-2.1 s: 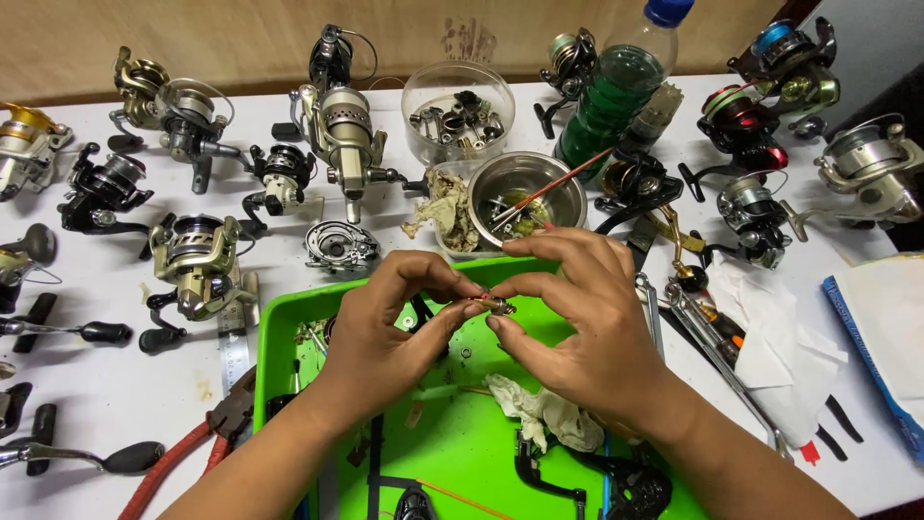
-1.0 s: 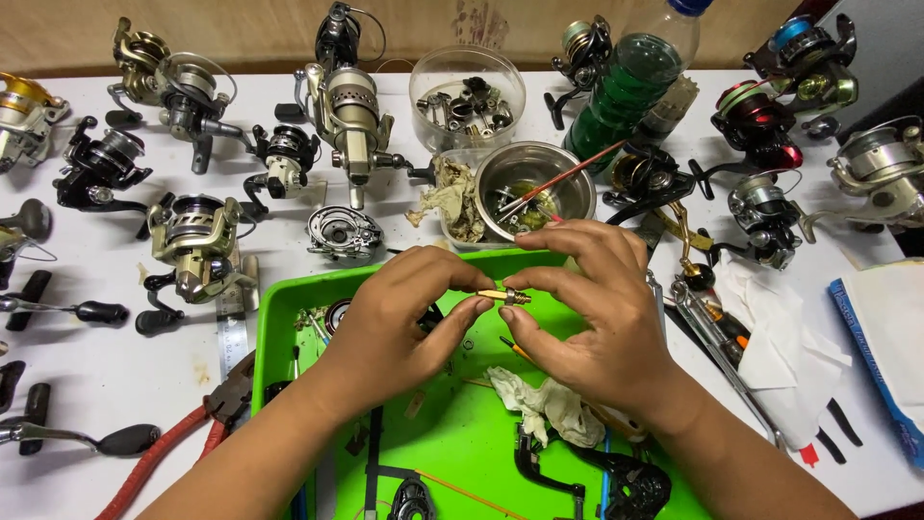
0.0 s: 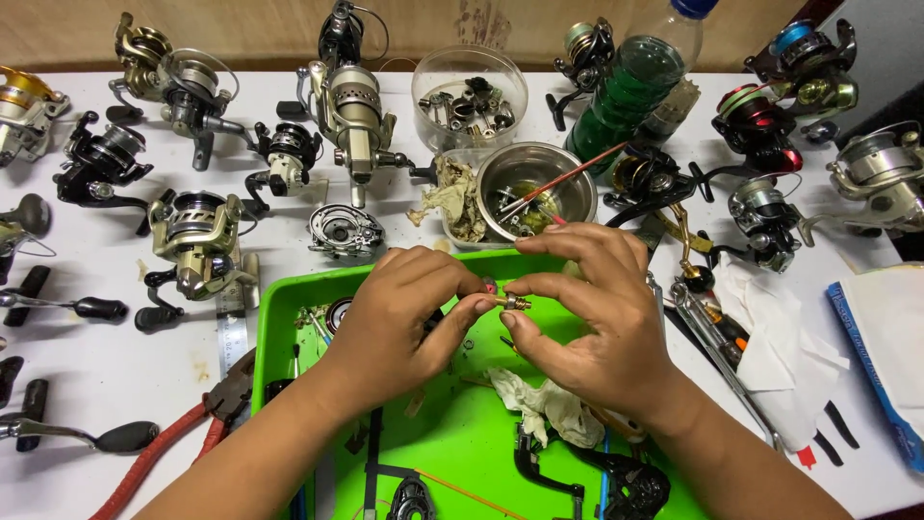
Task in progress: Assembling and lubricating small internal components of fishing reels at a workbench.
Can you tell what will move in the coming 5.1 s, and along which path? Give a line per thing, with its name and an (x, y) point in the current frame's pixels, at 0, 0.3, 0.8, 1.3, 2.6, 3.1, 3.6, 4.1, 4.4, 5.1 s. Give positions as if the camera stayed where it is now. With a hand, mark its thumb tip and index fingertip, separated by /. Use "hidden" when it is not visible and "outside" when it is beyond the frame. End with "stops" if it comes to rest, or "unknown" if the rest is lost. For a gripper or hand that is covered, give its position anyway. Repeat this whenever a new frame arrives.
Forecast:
brass pinion gear shaft with bearing: (507, 302) (505, 298) (504, 298) (503, 292) (483, 263) (480, 259) (482, 263) (484, 265) (482, 268) (473, 269)
crumpled stained tissue: (546, 409) (546, 409) (546, 409) (546, 409) (542, 418) (553, 414) (546, 445) (542, 463) (527, 468) (553, 497)
left hand: (490, 301)/(479, 302) (488, 300)/(482, 297) (490, 301)/(480, 298) (485, 296)/(478, 291) (464, 270)/(458, 271) (464, 268)/(459, 265) (467, 271)/(466, 258) (469, 274)/(469, 258) (467, 273)/(469, 260) (453, 271)/(469, 272)
right hand: (504, 310)/(511, 288) (500, 315)/(513, 276) (501, 308)/(520, 295) (518, 302)/(535, 293) (540, 389)/(545, 378) (571, 414)/(546, 389) (562, 453)/(543, 442) (552, 433)/(563, 435) (535, 454)/(555, 454) (524, 449)/(558, 452)

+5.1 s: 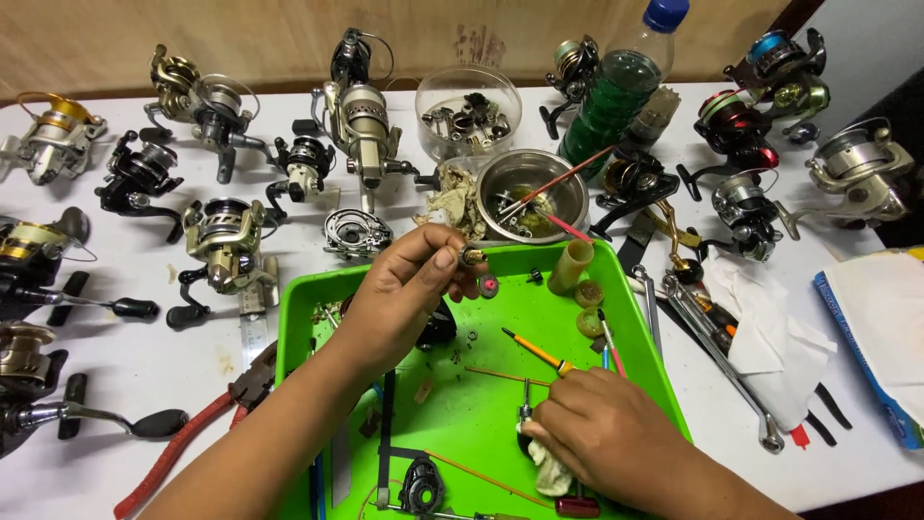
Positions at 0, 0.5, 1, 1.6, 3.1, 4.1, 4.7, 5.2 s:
brass pinion gear shaft with bearing: (471, 256) (518, 301) (527, 317) (531, 319) (527, 343) (534, 326) (515, 305) (384, 302)
crumpled stained tissue: (550, 465) (554, 438) stops
left hand: (452, 256)/(467, 260) (504, 303)/(502, 298) (512, 319)/(506, 315) (515, 324)/(514, 317) (519, 352)/(535, 331) (521, 332)/(516, 319) (502, 310)/(495, 296) (366, 304)/(382, 299)
right hand: (523, 426)/(555, 428) (559, 364)/(576, 323) (521, 321)/(534, 306) (526, 326)/(538, 309) (523, 347)/(529, 325) (534, 332)/(540, 314) (522, 336)/(526, 289) (457, 291)/(449, 272)

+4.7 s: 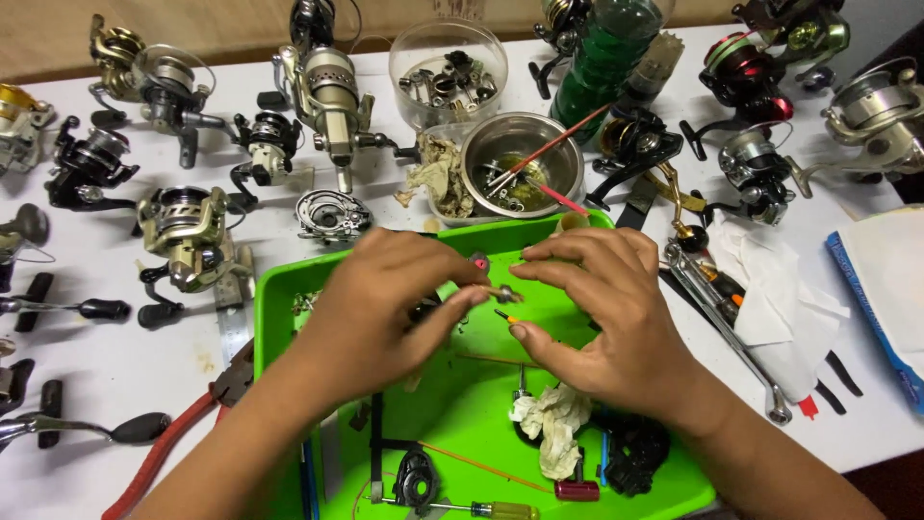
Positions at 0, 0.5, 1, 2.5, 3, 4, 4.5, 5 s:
brass pinion gear shaft with bearing: (502, 293) (352, 301) (327, 294) (466, 352) (468, 392) (469, 356) (476, 366) (473, 368)
black reel body housing with foot: (424, 306) (424, 306) (410, 303) (497, 300) (492, 313) (471, 268) (479, 277) (482, 284)
pink-handled brush with silver ferrule: hidden hidden hidden hidden hidden (619, 333) (619, 333) (652, 271)
left hand: (487, 299)/(479, 284) (331, 304)/(349, 298) (309, 292)/(321, 281) (453, 333)/(467, 339) (458, 369)/(469, 372) (457, 338)/(466, 339) (466, 350)/(471, 347) (466, 349)/(471, 353)
right hand: (512, 325)/(514, 273) (438, 280)/(430, 258) (429, 283)/(395, 262) (493, 283)/(487, 249) (513, 258)/(475, 263) (558, 260)/(550, 233) (609, 349)/(639, 346) (622, 330)/(629, 326)

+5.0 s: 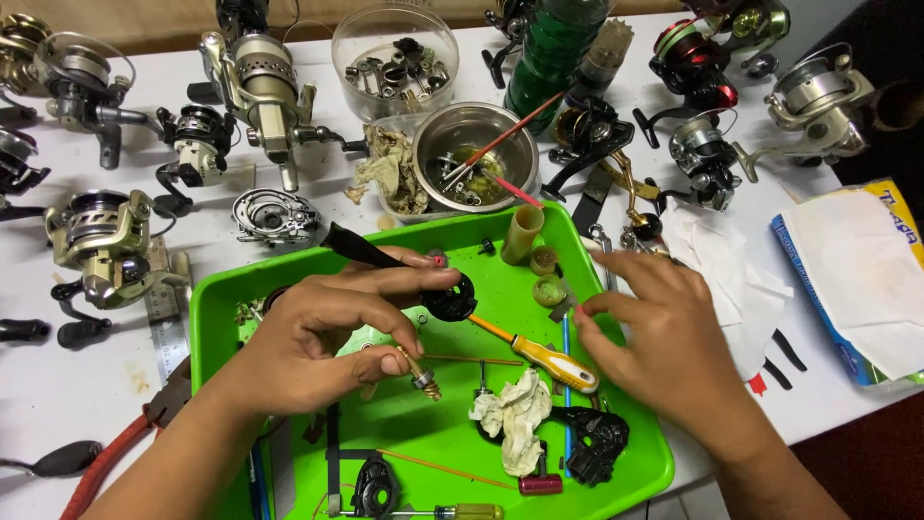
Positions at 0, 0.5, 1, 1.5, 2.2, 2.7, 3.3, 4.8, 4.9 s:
brass pinion gear shaft with bearing: (419, 376) (411, 372) (409, 369) (410, 367) (408, 367) (409, 367) (407, 372) (404, 350) (406, 345)
black reel body housing with foot: (426, 286) (414, 287) (413, 286) (414, 283) (412, 282) (414, 283) (411, 286) (388, 280) (391, 279)
pink-handled brush with silver ferrule: (602, 263) (611, 255) (630, 229) (578, 228) (571, 232) (581, 228) (713, 235) (613, 256) (597, 256)
left hand: (410, 356)/(417, 359) (399, 352)/(408, 352) (397, 348)/(406, 348) (396, 351)/(405, 350) (394, 350)/(406, 350) (394, 350)/(406, 350) (390, 351)/(404, 352) (385, 330)/(395, 331) (388, 330)/(397, 327)
right hand: (578, 322)/(585, 317) (616, 241)/(607, 227) (600, 238)/(604, 219) (566, 243)/(562, 237) (560, 246)/(559, 242) (570, 239)/(570, 242) (693, 243)/(681, 228) (601, 250)/(590, 233) (586, 252)/(580, 241)

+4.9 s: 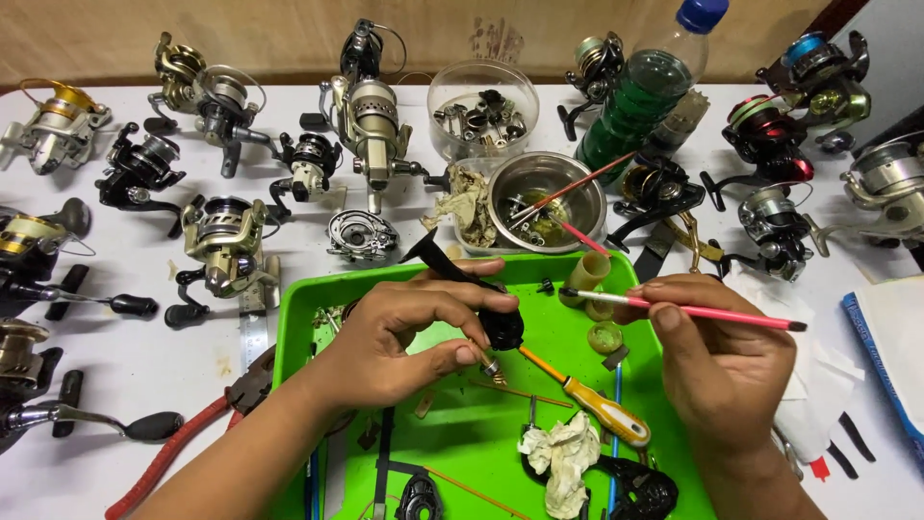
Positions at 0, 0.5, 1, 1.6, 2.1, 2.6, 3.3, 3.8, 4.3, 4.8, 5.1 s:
brass pinion gear shaft with bearing: (489, 367) (492, 373) (492, 373) (494, 372) (497, 371) (497, 372) (497, 376) (501, 384) (505, 391) stops
black reel body housing with foot: (482, 305) (486, 309) (491, 315) (492, 318) (497, 320) (497, 322) (499, 324) (503, 330) (511, 341) stops
pink-handled brush with silver ferrule: (684, 309) (666, 328) (635, 307) (620, 303) (621, 305) (621, 305) (623, 309) (608, 306) (592, 295) (598, 294) (602, 288)
left hand: (476, 350)/(481, 350) (485, 362)/(485, 359) (486, 357)/(487, 360) (491, 356)/(488, 360) (495, 355)/(491, 362) (493, 356)/(490, 363) (497, 357)/(493, 369) (500, 370)/(498, 372) (505, 380)/(501, 381) stops
right hand: (661, 304)/(654, 293) (641, 331)/(638, 314) (620, 315)/(616, 301) (598, 309)/(597, 299) (597, 314)/(602, 298) (598, 315)/(613, 293) (596, 320)/(616, 310) (587, 313)/(606, 299) (560, 308)/(578, 290) (571, 299)/(583, 283) (574, 292)/(593, 276)

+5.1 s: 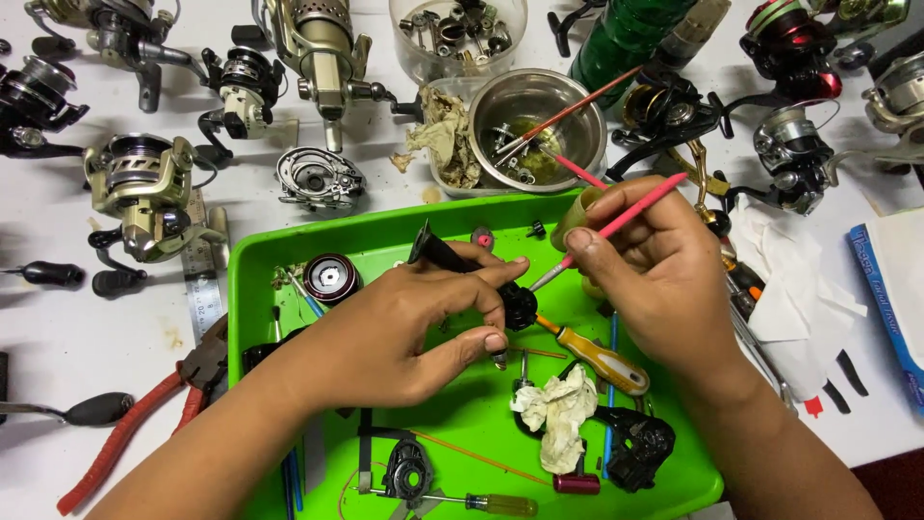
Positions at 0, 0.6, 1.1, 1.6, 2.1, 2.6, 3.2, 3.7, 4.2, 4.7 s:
brass pinion gear shaft with bearing: (500, 360) (498, 355) (496, 350) (497, 350) (500, 351) (501, 350) (498, 346) (500, 338) stops
black reel body housing with foot: (510, 298) (508, 295) (506, 286) (505, 285) (509, 288) (509, 287) (506, 282) (501, 271) stops
pink-handled brush with silver ferrule: (606, 233) (621, 224) (645, 308) (593, 326) (594, 324) (594, 329) (663, 308) (684, 240) (655, 223) (675, 210)
left hand: (499, 343)/(492, 344) (497, 339)/(487, 343) (496, 333)/(491, 334) (492, 333)/(491, 331) (496, 341)/(495, 329) (498, 338)/(495, 326) (496, 333)/(492, 321) (494, 322)/(489, 320) stops
right hand: (573, 238)/(595, 218) (591, 225)/(617, 206) (594, 318)/(626, 294) (552, 329)/(561, 317) (546, 318)/(560, 301) (544, 321)/(553, 302) (620, 304)/(640, 288) (653, 245)/(660, 224) (630, 231)/(642, 211) (654, 211)/(672, 188)

